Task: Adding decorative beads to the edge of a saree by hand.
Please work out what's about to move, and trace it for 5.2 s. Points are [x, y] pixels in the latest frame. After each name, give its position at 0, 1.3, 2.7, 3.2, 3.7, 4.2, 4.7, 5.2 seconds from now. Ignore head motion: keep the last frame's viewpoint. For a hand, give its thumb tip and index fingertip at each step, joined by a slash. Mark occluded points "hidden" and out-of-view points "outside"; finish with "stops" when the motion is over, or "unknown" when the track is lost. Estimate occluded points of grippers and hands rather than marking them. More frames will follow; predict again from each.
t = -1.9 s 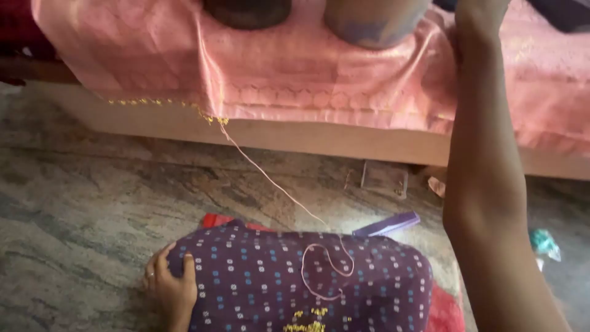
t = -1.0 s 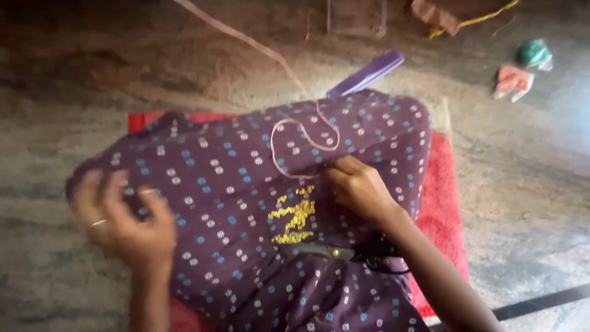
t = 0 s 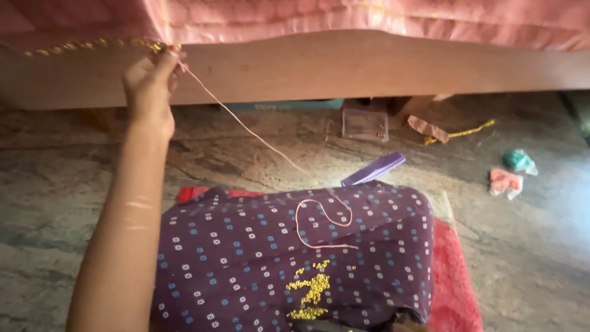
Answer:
black-handled scissors: hidden outside [289, 115] [290, 116] [343, 301] hidden hidden hidden
pink thread with needle: [309, 173] [338, 186] [320, 191] [339, 184] [315, 199] [321, 194] [288, 189] [245, 141]
left hand: [174, 52]/[176, 56] [203, 74]/[203, 75] [204, 86]/[207, 86] [202, 87]/[205, 88] [184, 85]/[179, 87] [187, 63]/[181, 75] [192, 69]/[181, 83] [187, 70]/[190, 75]

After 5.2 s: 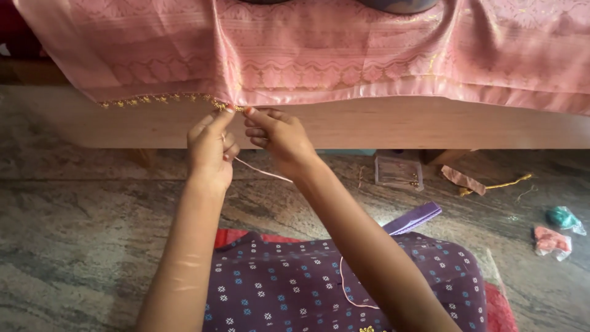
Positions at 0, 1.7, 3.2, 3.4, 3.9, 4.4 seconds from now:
black-handled scissors: hidden outside outside outside [389, 302] [389, 302]
pink thread with needle: [281, 178] [300, 264] [305, 271] [305, 273] [289, 265] [278, 268]
left hand: [230, 108]/[232, 113] [171, 202]/[162, 193] outside outside outside/[341, 301] [277, 279]/[281, 276]
right hand: [252, 110]/[248, 115] [441, 254]/[432, 248] [444, 268]/[437, 260] [442, 266]/[434, 257] [347, 330]/[335, 320] [365, 263]/[363, 259]

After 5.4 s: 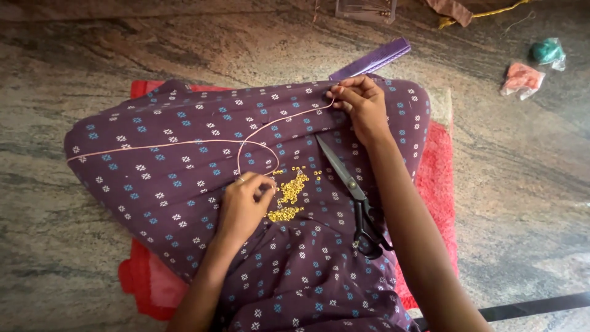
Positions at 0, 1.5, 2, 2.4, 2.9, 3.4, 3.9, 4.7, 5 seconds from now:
pinch of gold beads: hidden hidden [257, 191] [278, 191] hidden hidden hidden hidden hidden
left hand: [273, 192]/[273, 187] [268, 173]/[275, 169] [259, 189]/[260, 187] [271, 188]/[272, 185] [274, 194]/[282, 191] [276, 200]/[282, 189] [295, 199]/[302, 193] [269, 171]/[281, 168] [282, 184]/[288, 183]

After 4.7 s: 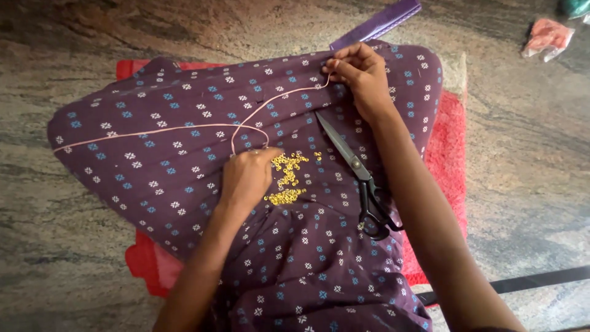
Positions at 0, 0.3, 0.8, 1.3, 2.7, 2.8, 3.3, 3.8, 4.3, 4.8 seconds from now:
pink thread with needle: [239, 125] [239, 124] [239, 125] [241, 123] [253, 140] [252, 142] [254, 143] stops
pinch of gold beads: hidden hidden hidden [277, 151] [247, 73] [250, 77] [250, 78] [252, 75] [255, 76] [256, 78]
left hand: [266, 153]/[279, 149] [281, 165]/[287, 164] [271, 158]/[280, 162] [276, 150]/[274, 149] [224, 52]/[232, 50] [227, 56]/[233, 54] [233, 58]/[240, 58] [233, 59]/[239, 59] [239, 61]/[244, 62] [244, 61]/[248, 63]
right hand: [334, 61]/[337, 56] [334, 61]/[338, 57] [333, 59]/[336, 55] [337, 56]/[340, 52] [266, 82]/[265, 74] [265, 86]/[265, 77] [263, 90]/[264, 81] [272, 82]/[271, 77] [273, 86]/[271, 81] [274, 86]/[272, 82]

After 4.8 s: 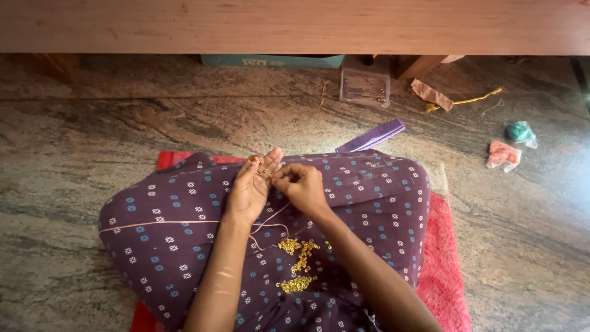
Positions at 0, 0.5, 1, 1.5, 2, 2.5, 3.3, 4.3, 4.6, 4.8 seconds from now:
pinch of gold beads: [265, 172] [266, 174] [266, 178] [265, 178] [267, 173] [271, 168] [272, 167] stops
left hand: [257, 159]/[261, 161] [256, 159]/[260, 161] [257, 160]/[261, 162] [257, 160]/[261, 161] [259, 160]/[263, 161] [260, 162]/[265, 162] [263, 163]/[268, 163] [265, 163]/[270, 161] [265, 163]/[271, 161] [268, 163]/[276, 162]

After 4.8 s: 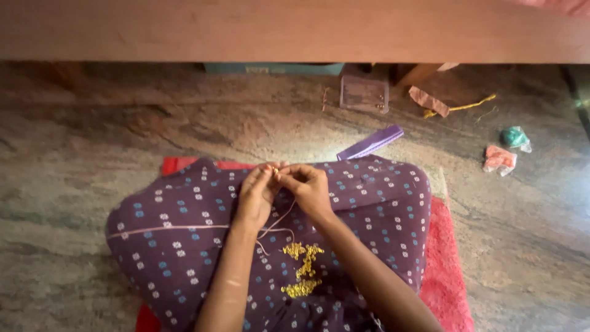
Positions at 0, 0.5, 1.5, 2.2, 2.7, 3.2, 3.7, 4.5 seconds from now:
pink thread with needle: [267, 231] [277, 235] [245, 169] [247, 165] [248, 165] [246, 167] [251, 167] [258, 167]
left hand: [269, 168]/[277, 167] [273, 133]/[273, 130] [174, 15]/[172, 34] [179, 8]/[182, 28] [178, 6]/[182, 25] [178, 6]/[183, 26] [177, 4]/[180, 27] [196, 12]/[194, 30]
right hand: [281, 176]/[280, 174] [282, 128]/[279, 123] [204, 47]/[204, 39] [209, 39]/[209, 30] [214, 41]/[213, 35] [212, 40]/[212, 34] [211, 40]/[211, 32] [214, 35]/[213, 33]

